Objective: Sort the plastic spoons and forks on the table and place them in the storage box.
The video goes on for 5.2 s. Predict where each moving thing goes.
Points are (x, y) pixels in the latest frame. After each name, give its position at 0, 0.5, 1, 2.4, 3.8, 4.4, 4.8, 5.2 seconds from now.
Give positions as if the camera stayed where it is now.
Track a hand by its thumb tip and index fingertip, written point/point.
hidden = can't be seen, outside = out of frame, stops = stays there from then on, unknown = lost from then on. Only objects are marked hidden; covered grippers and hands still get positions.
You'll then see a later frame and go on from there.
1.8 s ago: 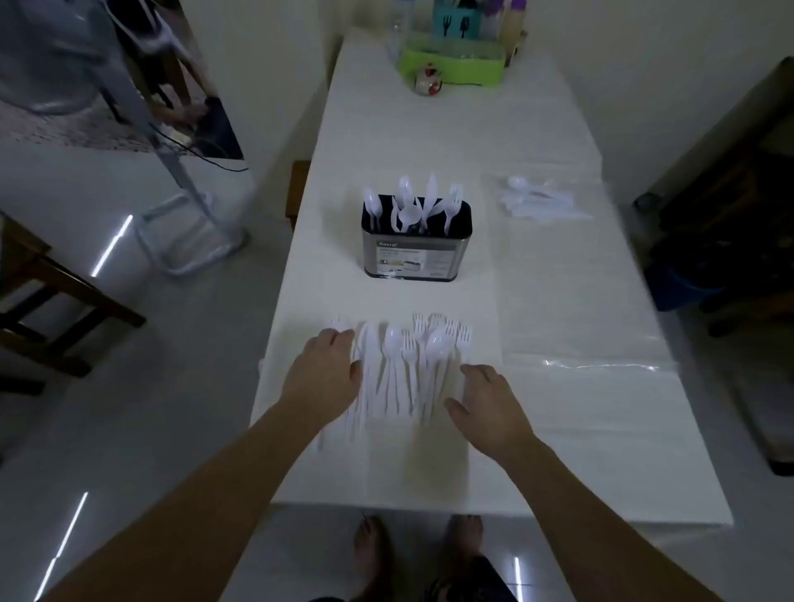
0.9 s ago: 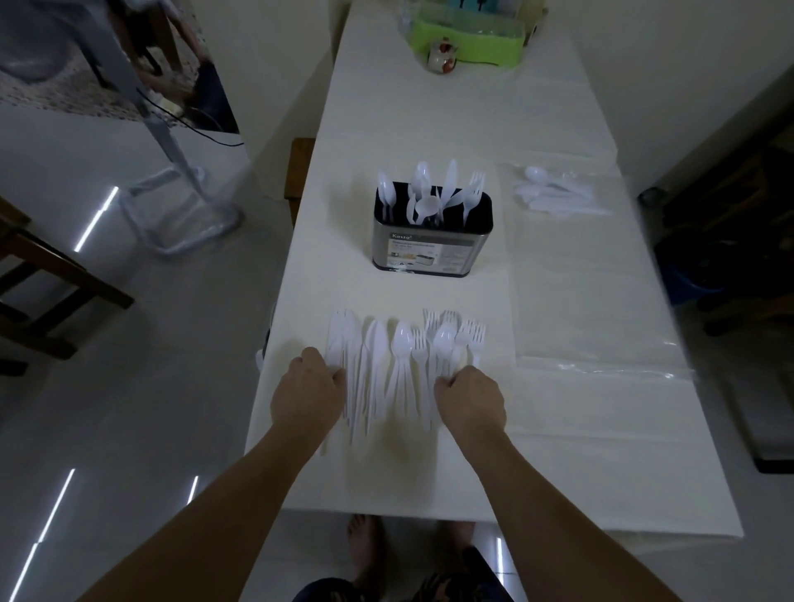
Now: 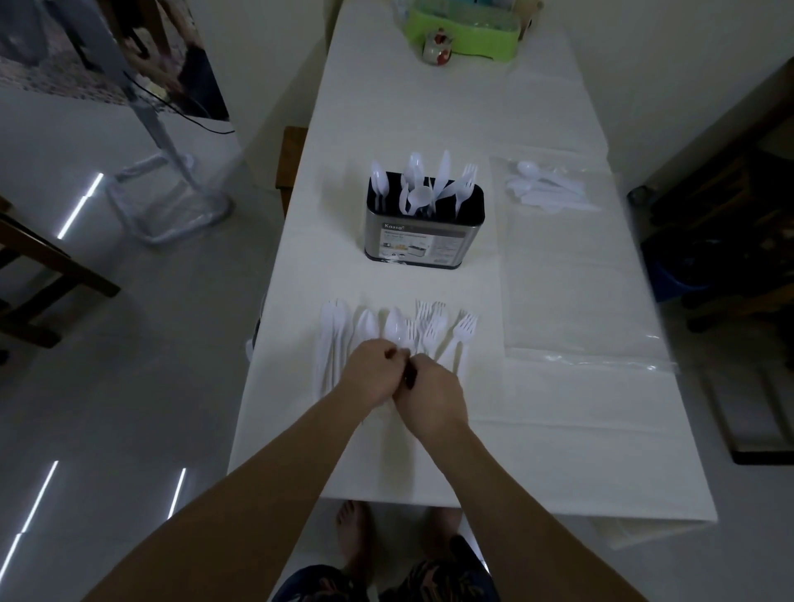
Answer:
bunch of white plastic spoons: (368, 328) (367, 329) (344, 325) (352, 331) (359, 324) (302, 324) (314, 332) (318, 331)
left hand: (402, 346)/(403, 370) (361, 342)/(360, 357) (343, 343)/(345, 360) (353, 345)/(358, 361) (372, 335)/(373, 354) (314, 337)/(324, 348) (322, 349)/(325, 357) (326, 349)/(326, 359)
right hand: (402, 372)/(404, 374) (374, 374)/(393, 393) (394, 372)/(407, 370) (393, 374)/(389, 395) (392, 361)/(387, 377) (357, 374)/(370, 385) (384, 383)/(384, 396) (376, 367)/(387, 370)

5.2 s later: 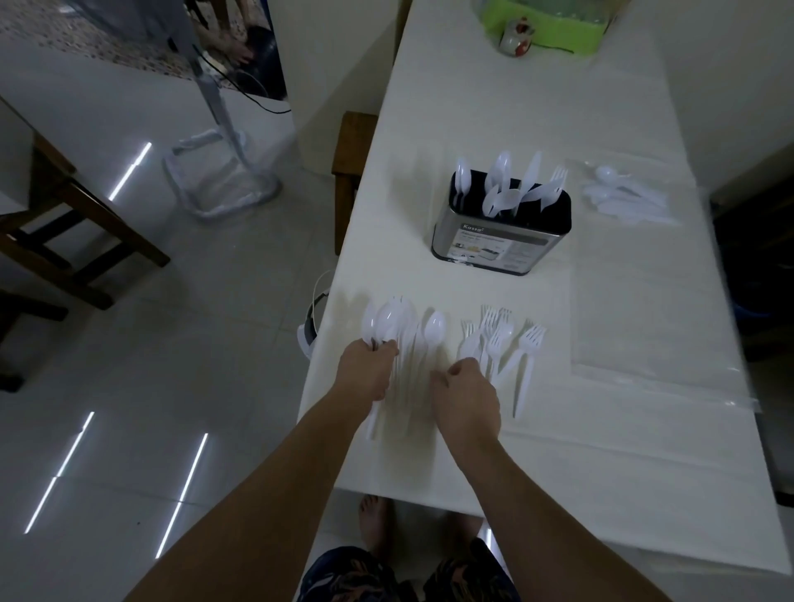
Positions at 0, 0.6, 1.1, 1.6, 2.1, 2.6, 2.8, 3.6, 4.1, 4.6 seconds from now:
bunch of white plastic spoons: (381, 326) (384, 329) (402, 328) (392, 323) (367, 323) (338, 331) (334, 340) (351, 340) (416, 343) (453, 347)
left hand: (391, 346)/(390, 357) (397, 344)/(394, 362) (413, 346)/(404, 365) (403, 345)/(410, 357) (380, 335)/(383, 359) (353, 339)/(351, 360) (357, 341)/(354, 371) (369, 351)/(372, 367) (433, 359)/(416, 383) (465, 364)/(446, 345)
right hand: (441, 370)/(451, 375) (424, 371)/(424, 394) (416, 363)/(413, 377) (421, 354)/(412, 367) (403, 365)/(400, 385) (377, 388)/(397, 396) (383, 393)/(397, 399) (429, 388)/(432, 410) (441, 329)/(452, 308) (463, 325)/(462, 336)

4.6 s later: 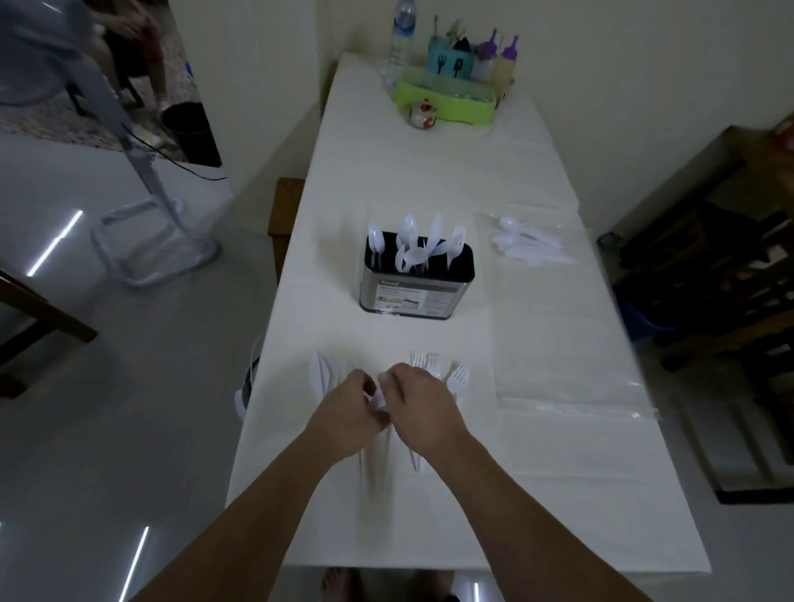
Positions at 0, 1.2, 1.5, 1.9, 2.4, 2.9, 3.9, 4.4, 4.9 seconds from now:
bunch of white plastic spoons: (378, 397) (426, 276) (445, 244) (436, 244) (431, 235) (428, 242) (409, 258) stops
left hand: (392, 412)/(374, 396) (398, 300)/(395, 280) (391, 306)/(390, 277) (405, 307)/(404, 272) (406, 297)/(407, 263) (405, 302)/(408, 275) (373, 315)/(386, 281) (396, 371)/(397, 363) (425, 416)/(414, 424)
right hand: (384, 376)/(387, 385) (441, 262)/(435, 251) (466, 233)/(459, 224) (458, 221)/(449, 221) (448, 213)/(437, 210) (446, 231)/(437, 229) (429, 263)/(432, 240) (470, 383)/(475, 373) (454, 419)/(466, 430)

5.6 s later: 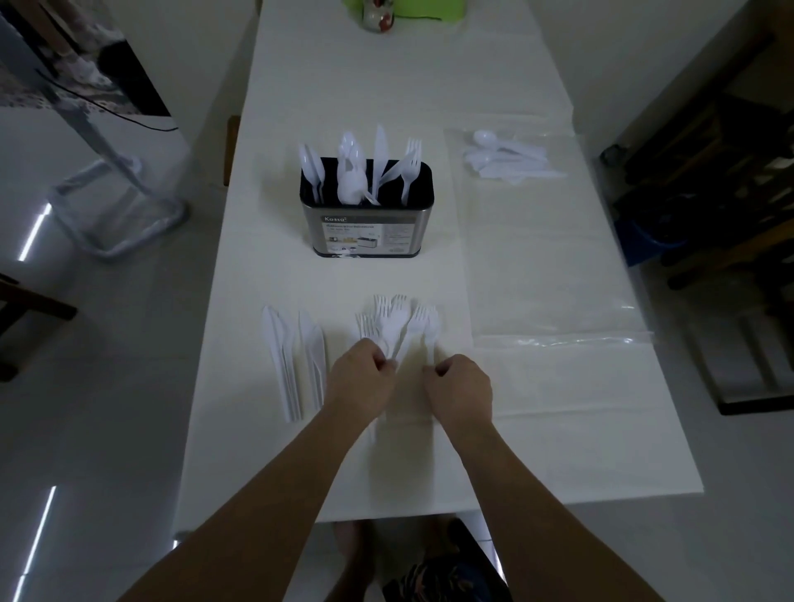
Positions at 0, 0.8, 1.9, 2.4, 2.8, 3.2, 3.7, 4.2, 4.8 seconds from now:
bunch of white plastic forks: (387, 329) (358, 318) (330, 312) (333, 315) (332, 317) (338, 318) (319, 321) (313, 324) (306, 325)
left hand: (389, 358)/(382, 367) (358, 329)/(365, 348) (338, 323)/(343, 333) (338, 326)/(343, 337) (340, 331)/(345, 341) (354, 328)/(348, 346) (328, 331)/(333, 341) (325, 337)/(328, 345) (319, 341)/(323, 350)
right hand: (431, 367)/(438, 384) (404, 353)/(411, 374) (392, 355)/(403, 367) (391, 367)/(393, 385) (389, 365)/(389, 386) (352, 370)/(359, 395) (386, 372)/(391, 384) (388, 375)/(391, 399) (368, 382)/(378, 390)

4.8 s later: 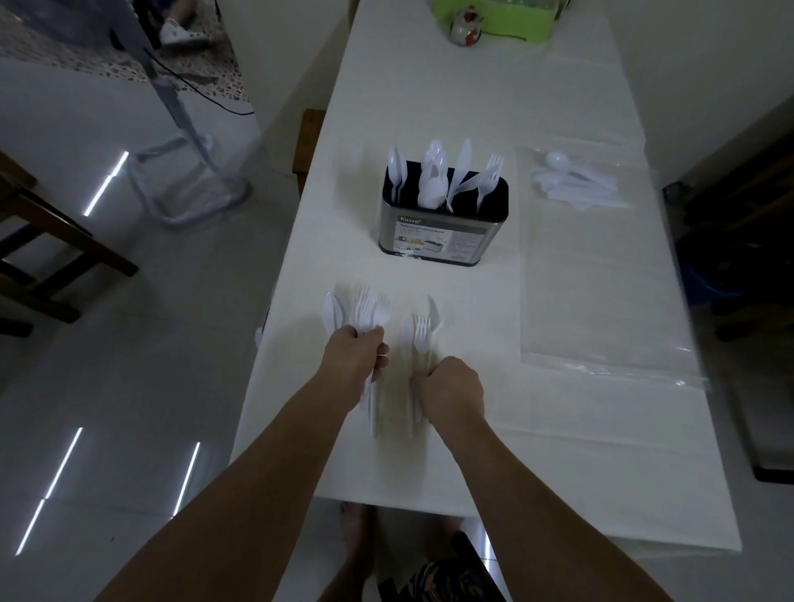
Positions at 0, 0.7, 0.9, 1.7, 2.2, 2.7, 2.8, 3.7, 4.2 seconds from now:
bunch of white plastic forks: (367, 315) (365, 314) (348, 319) (299, 366) (378, 352) (453, 317) (461, 308) (544, 216) (558, 167)
left hand: (377, 331)/(378, 341) (376, 322)/(378, 342) (357, 316)/(356, 337) (313, 377)/(303, 393) (391, 366)/(383, 359) (456, 333)/(429, 346) (464, 327)/(433, 338) (535, 242)/(510, 240) (474, 255)/(467, 225)
right hand: (417, 379)/(424, 388) (398, 373)/(404, 388) (347, 364)/(348, 377) (322, 341)/(328, 321) (364, 325)/(375, 333) (454, 275)/(459, 287) (460, 281)/(464, 280) (554, 190)/(556, 187) (570, 140)/(573, 134)

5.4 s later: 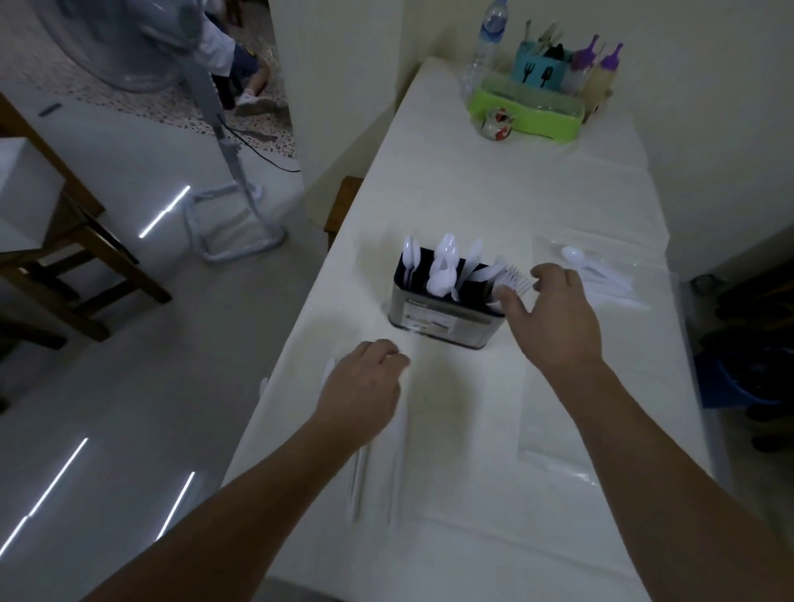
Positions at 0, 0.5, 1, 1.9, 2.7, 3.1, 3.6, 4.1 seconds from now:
bunch of white plastic knives: (359, 472) (359, 472) (359, 472) (228, 423) (260, 399) (269, 398) (306, 426) (278, 430)
left hand: (386, 377)/(401, 365) (310, 422)/(303, 434) (331, 429)/(315, 438) (297, 434)/(299, 435) (304, 404)/(306, 412) (318, 402)/(319, 416) (351, 432)/(337, 441) (331, 429)/(320, 443)
right hand: (503, 288)/(535, 272) (394, 430)/(403, 418) (343, 460)/(355, 457) (331, 453)/(327, 461) (319, 445)/(320, 461) (351, 447)/(367, 448) (385, 472)/(406, 476) (369, 475)/(374, 489)

